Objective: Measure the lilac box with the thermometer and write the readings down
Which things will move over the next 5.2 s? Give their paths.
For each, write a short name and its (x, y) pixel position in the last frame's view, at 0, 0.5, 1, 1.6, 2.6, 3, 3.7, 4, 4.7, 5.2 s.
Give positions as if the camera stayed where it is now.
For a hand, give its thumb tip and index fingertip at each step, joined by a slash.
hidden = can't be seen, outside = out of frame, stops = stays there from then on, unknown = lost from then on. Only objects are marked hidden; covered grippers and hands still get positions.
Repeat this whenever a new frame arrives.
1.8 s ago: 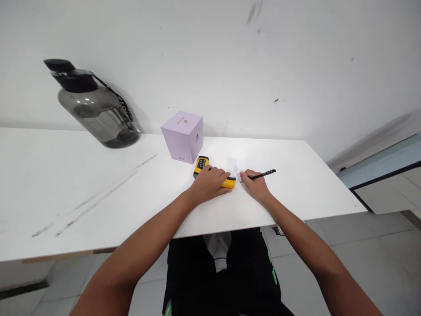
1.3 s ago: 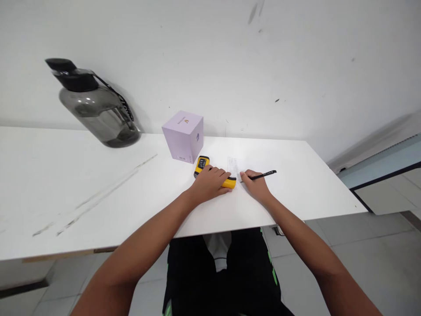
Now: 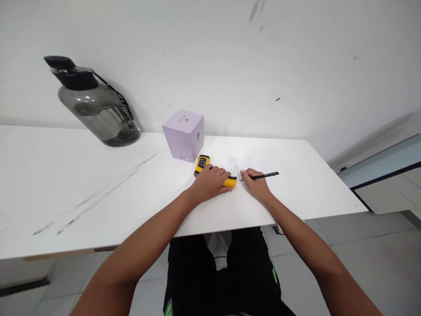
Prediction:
yellow infrared thermometer: (210, 170) (210, 170) (210, 170) (210, 170) (210, 170) (209, 166) (236, 153) (248, 153) (232, 159) (232, 161)
black pen: (261, 176) (261, 178) (258, 184) (239, 170) (248, 157) stops
lilac box: (184, 135) (184, 135) (184, 135) (184, 135) (184, 135) (184, 135) (184, 135) (184, 134) (205, 145) (206, 147)
left hand: (231, 188)/(228, 178) (231, 188)/(227, 178) (231, 188)/(227, 178) (231, 189)/(227, 177) (230, 189)/(229, 176) (229, 182)/(233, 171) (223, 173)/(228, 167) (198, 151)/(165, 138) (208, 155)/(192, 150) (209, 157)/(193, 151)
right hand: (241, 171)/(246, 181) (240, 170)/(244, 180) (243, 170)/(241, 169) (249, 169)/(248, 161) (249, 167)/(251, 159) (237, 181)/(226, 167) (232, 157)/(226, 160) (242, 153)/(243, 149) (226, 168)/(226, 162) (226, 170)/(226, 164)

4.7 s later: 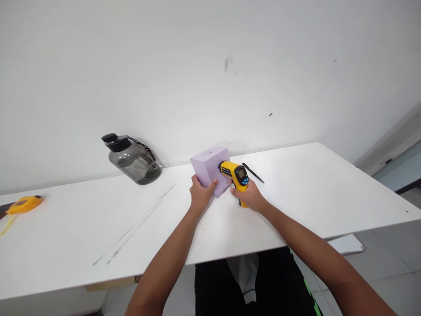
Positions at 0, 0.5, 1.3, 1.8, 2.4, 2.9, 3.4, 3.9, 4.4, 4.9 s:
yellow infrared thermometer: (237, 178) (238, 180) (238, 181) (243, 171) (250, 166) stops
lilac box: (211, 170) (212, 172) (212, 171) (208, 167) (203, 165) stops
left hand: (215, 179)/(201, 176) (216, 180)/(203, 177) (217, 181)/(203, 177) (215, 179)/(197, 174) (214, 177)/(193, 174) (214, 178)/(194, 174) (214, 178)/(194, 174) (214, 178)/(194, 174) (214, 178)/(193, 171) (215, 179)/(192, 169)
right hand: (230, 189)/(231, 183) (231, 191)/(231, 185) (232, 192)/(232, 189) (240, 182)/(242, 171) (244, 176)/(251, 165) stops

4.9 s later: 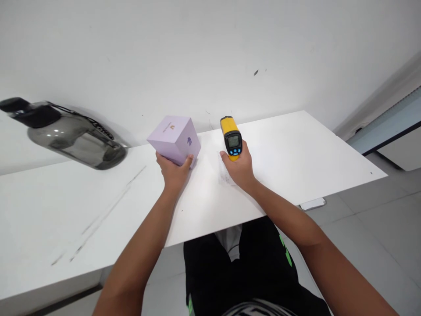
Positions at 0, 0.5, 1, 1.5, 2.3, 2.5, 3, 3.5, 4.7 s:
yellow infrared thermometer: (232, 139) (232, 139) (232, 140) (231, 140) (211, 150) (212, 158) (207, 160) (204, 157) (204, 157)
black pen: (233, 147) (233, 147) (233, 147) (233, 147) (233, 147) (232, 143) (249, 123) (252, 171) (248, 168)
left hand: (192, 157)/(162, 147) (192, 157)/(164, 149) (192, 157)/(165, 148) (192, 157)/(163, 147) (215, 173)/(205, 150) (213, 172)/(206, 155) (210, 171)/(203, 160) (222, 182)/(223, 174) (222, 184)/(223, 180)
right hand: (223, 153)/(230, 141) (223, 153)/(230, 141) (222, 153)/(230, 142) (222, 153)/(229, 142) (213, 166)/(210, 154) (236, 149)/(237, 141) (246, 135)/(247, 135) (232, 163)/(233, 168) (231, 168)/(239, 176)

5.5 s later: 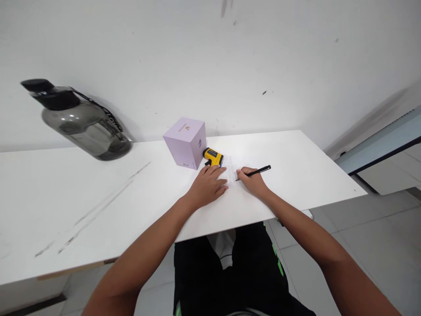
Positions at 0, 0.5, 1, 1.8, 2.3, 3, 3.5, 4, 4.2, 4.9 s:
yellow infrared thermometer: (212, 160) (212, 160) (212, 163) (218, 152) (230, 160) (230, 161) (231, 161) (242, 148) (245, 147) (246, 146)
black pen: (255, 173) (257, 168) (258, 156) (232, 173) stops
lilac box: (185, 142) (185, 142) (185, 142) (185, 142) (186, 142) (201, 151) (202, 151) (192, 144) (192, 144) (197, 145)
left hand: (226, 186)/(227, 184) (219, 176)/(218, 168) (214, 174)/(203, 157) (218, 176)/(208, 157) (199, 157)/(171, 146) (207, 163)/(190, 150) (208, 163)/(191, 150) (202, 158)/(178, 148) (205, 160)/(178, 148) (208, 164)/(182, 149)
right hand: (237, 171)/(241, 180) (239, 167)/(242, 176) (239, 147)/(236, 158) (216, 172)/(207, 164) (220, 167)/(218, 158) (219, 170)/(217, 165) (222, 169)/(219, 166) (230, 158)/(234, 155) stops

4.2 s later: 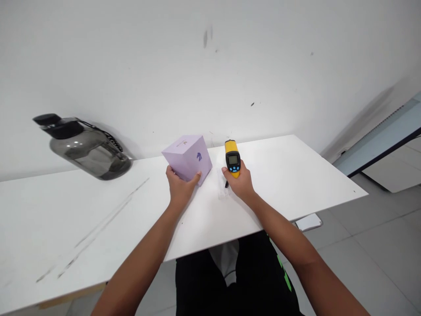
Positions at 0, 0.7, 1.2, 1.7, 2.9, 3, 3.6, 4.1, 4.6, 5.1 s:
yellow infrared thermometer: (233, 159) (233, 159) (232, 159) (234, 159) (199, 174) (198, 176) (192, 180) stops
black pen: (227, 183) (227, 183) (227, 183) (227, 183) (228, 176) (220, 174) (231, 156) (246, 186) (245, 179) (242, 181)
lilac box: (187, 158) (192, 158) (192, 158) (174, 155) stops
left hand: (201, 173)/(175, 163) (204, 177)/(178, 163) (203, 176)/(178, 163) (190, 169)/(160, 160) (205, 182)/(199, 176) (206, 183)/(199, 177) (213, 189)/(213, 181) (222, 203)/(222, 198) stops
right hand: (223, 168)/(229, 165) (223, 168)/(229, 166) (223, 169)/(229, 165) (223, 169)/(229, 163) (236, 168)/(231, 164) (232, 168)/(230, 169) (230, 167)/(231, 168) (228, 184)/(223, 180) (226, 181)/(229, 190) (224, 184)/(229, 192)

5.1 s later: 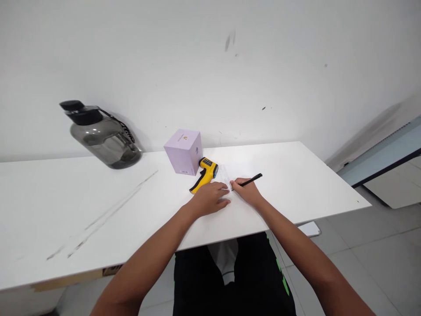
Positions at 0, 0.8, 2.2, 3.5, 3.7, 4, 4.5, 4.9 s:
left hand: (228, 201)/(230, 195) (229, 201)/(230, 195) (229, 200)/(229, 195) (229, 199)/(230, 195) (229, 199)/(230, 195) (229, 199)/(230, 195) (228, 198)/(228, 194) (219, 186)/(219, 178)
right hand: (231, 182)/(235, 191) (231, 181)/(234, 190) (235, 179)/(237, 189) (233, 176)/(236, 187) (233, 175)/(236, 186) (233, 174)/(235, 185) (235, 175)/(234, 184) (240, 175)/(240, 166)

